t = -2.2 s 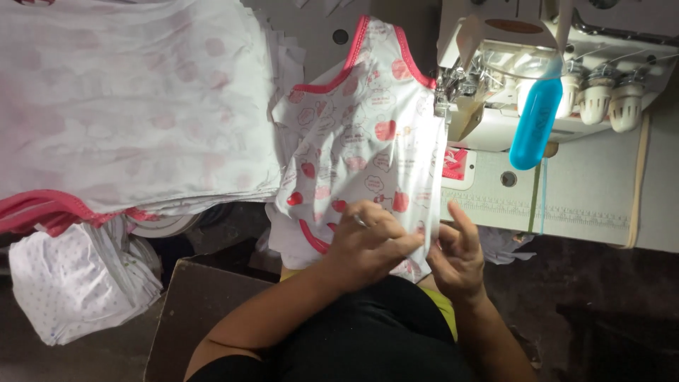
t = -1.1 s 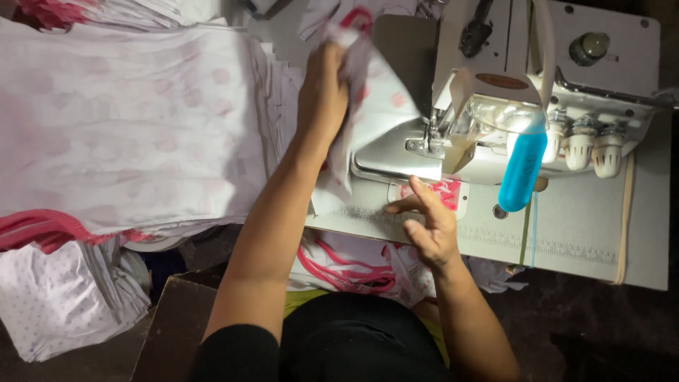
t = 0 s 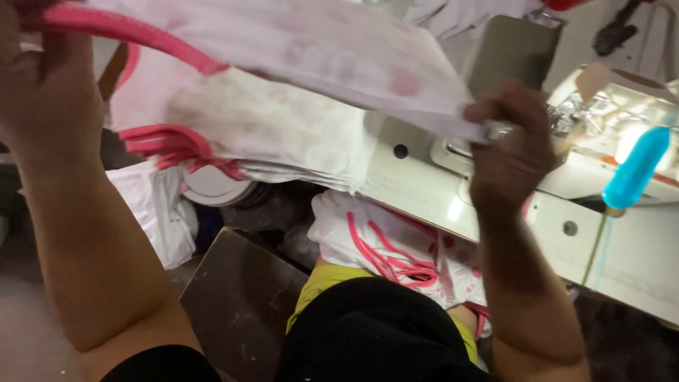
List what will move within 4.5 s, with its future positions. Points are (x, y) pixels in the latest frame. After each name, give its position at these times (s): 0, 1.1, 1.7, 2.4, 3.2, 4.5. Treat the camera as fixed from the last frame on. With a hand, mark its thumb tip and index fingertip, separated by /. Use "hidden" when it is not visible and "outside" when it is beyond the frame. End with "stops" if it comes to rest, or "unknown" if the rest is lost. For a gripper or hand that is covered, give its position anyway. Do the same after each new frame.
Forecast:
white printed baby vest with pink trim: (286, 48) (268, 85) stops
white printed baby vest with pink trim: (408, 255) (408, 255) (425, 267) (427, 267) (428, 268) (364, 260)
left hand: (87, 27)/(81, 10) (238, 119)/(229, 98) (398, 281)/(401, 268) (400, 273)/(394, 270) (403, 273)/(395, 272) (360, 253)/(362, 221)
right hand: (481, 119)/(488, 113) (463, 178)/(483, 196) (456, 275)/(466, 274) (552, 302)/(554, 304) (515, 288)/(516, 278) (361, 247)/(366, 231)

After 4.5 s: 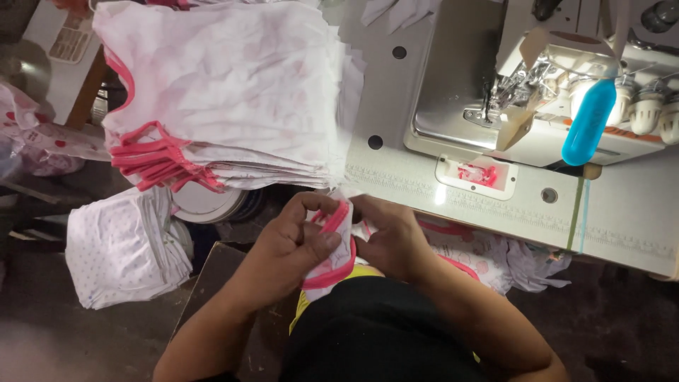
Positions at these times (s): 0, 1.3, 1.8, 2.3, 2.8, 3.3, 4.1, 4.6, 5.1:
white printed baby vest with pink trim: (345, 246) (368, 179) (365, 178) (384, 192) (379, 195) (381, 202) (380, 195) stops
left hand: (334, 237)/(334, 206) (339, 123)/(341, 112) (333, 175)/(324, 172) (404, 188)/(420, 182) (435, 205)/(434, 201) (435, 200)/(432, 201) (430, 202)/(430, 201) (424, 200)/(421, 199) (419, 192)/(416, 193)
right hand: (340, 233)/(342, 217) (432, 194)/(435, 178) (368, 214)/(387, 205) (450, 207)/(457, 195) (443, 198)/(444, 191) (435, 210)/(436, 201) (433, 215)/(438, 203) (434, 218)/(454, 196) (431, 232)/(444, 229)

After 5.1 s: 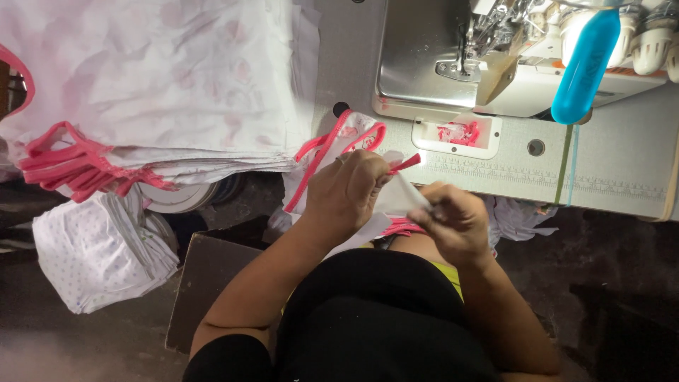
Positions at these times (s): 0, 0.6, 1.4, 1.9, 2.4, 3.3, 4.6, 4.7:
white printed baby vest with pink trim: (345, 180) (344, 179) (348, 118) (347, 105) (348, 98) (358, 85) (364, 90) (363, 91)
left hand: (385, 175)/(382, 176) (403, 211)/(399, 206) (455, 53)/(446, 50) (455, 89)/(444, 83) (468, 76)/(450, 82) (456, 44)/(453, 45) (459, 15)/outside (464, 4)/outside
right hand: (406, 214)/(419, 209) (408, 202)/(414, 172) (422, 134)/(415, 124) (434, 137)/(428, 122) (454, 133)/(451, 118) (455, 116)/(457, 95) (444, 123)/(460, 104) (444, 123)/(461, 104)

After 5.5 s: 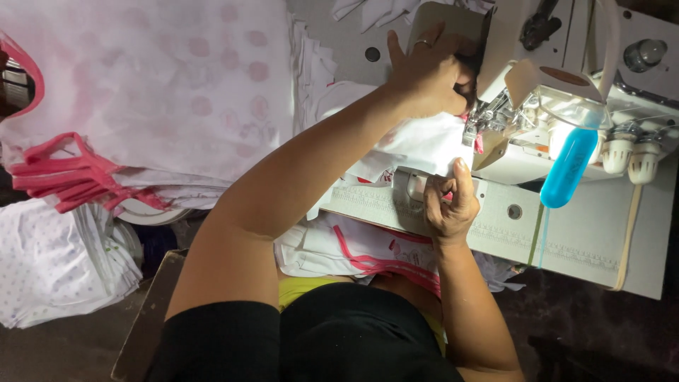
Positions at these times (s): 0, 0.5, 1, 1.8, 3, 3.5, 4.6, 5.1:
white printed baby vest with pink trim: (377, 146) (376, 147) (377, 144) (378, 149) (378, 208) (446, 225) (378, 270) (401, 199)
left hand: (460, 109)/(463, 101) (459, 109)/(474, 94) (461, 109)/(457, 103) (455, 211)/(447, 207) (421, 206)/(413, 186) (482, 225)/(468, 217) (386, 247)/(378, 199) (433, 154)/(442, 150)
right hand: (439, 181)/(458, 167) (439, 181)/(458, 167) (435, 182)/(457, 169) (447, 189)/(454, 184) (495, 194)/(475, 197) (488, 214)/(488, 199) (415, 272)/(417, 265) (449, 188)/(449, 191)

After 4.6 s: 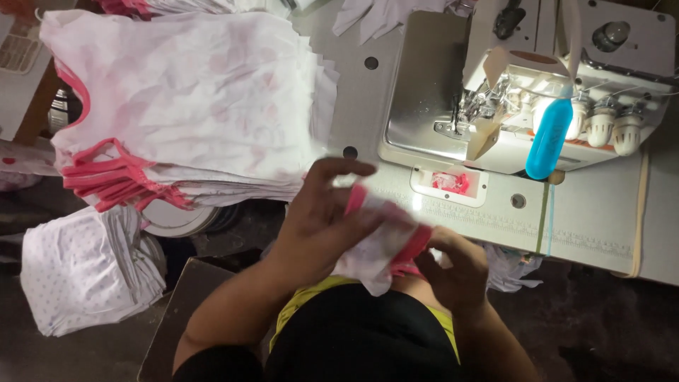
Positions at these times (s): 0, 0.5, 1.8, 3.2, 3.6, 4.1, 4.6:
white printed baby vest with pink trim: (377, 242) (400, 188) (386, 214) (364, 224) (382, 215) (338, 217) (376, 175)
left hand: (378, 212)/(370, 172) (425, 143)/(432, 137) (442, 220)/(434, 211) (392, 201)/(381, 194) (311, 161)/(311, 164) (293, 142)/(292, 145) (446, 150)/(433, 141)
right hand: (414, 249)/(415, 242) (446, 177)/(446, 180) (434, 219)/(435, 212) (371, 229)/(388, 225) (455, 238)/(457, 233) (385, 278)/(388, 271) (430, 224)/(434, 220)

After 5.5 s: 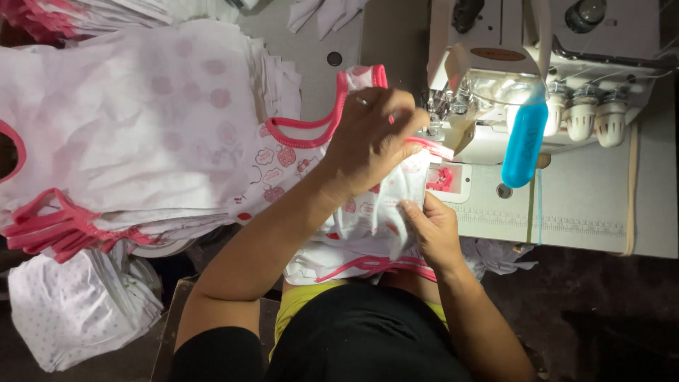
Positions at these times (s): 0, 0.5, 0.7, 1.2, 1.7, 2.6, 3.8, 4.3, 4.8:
white printed baby vest with pink trim: (345, 186) (359, 178) (361, 178) (368, 170) (369, 165) (364, 170) (361, 172) stops
left hand: (419, 140)/(417, 125) (424, 123)/(412, 133) (421, 109)/(411, 111) (406, 87)/(431, 46) (412, 91)/(425, 14) (416, 89)/(427, 85) (421, 100)/(419, 94) (410, 88)/(399, 97) (421, 104)/(422, 97)
right hand: (407, 200)/(404, 203) (415, 194)/(413, 194) (415, 193)/(410, 187) (411, 194)/(405, 199) (411, 193)/(408, 189) (407, 193)/(405, 197) (405, 194)/(403, 194) (409, 194)/(406, 194) (402, 194)/(405, 206)

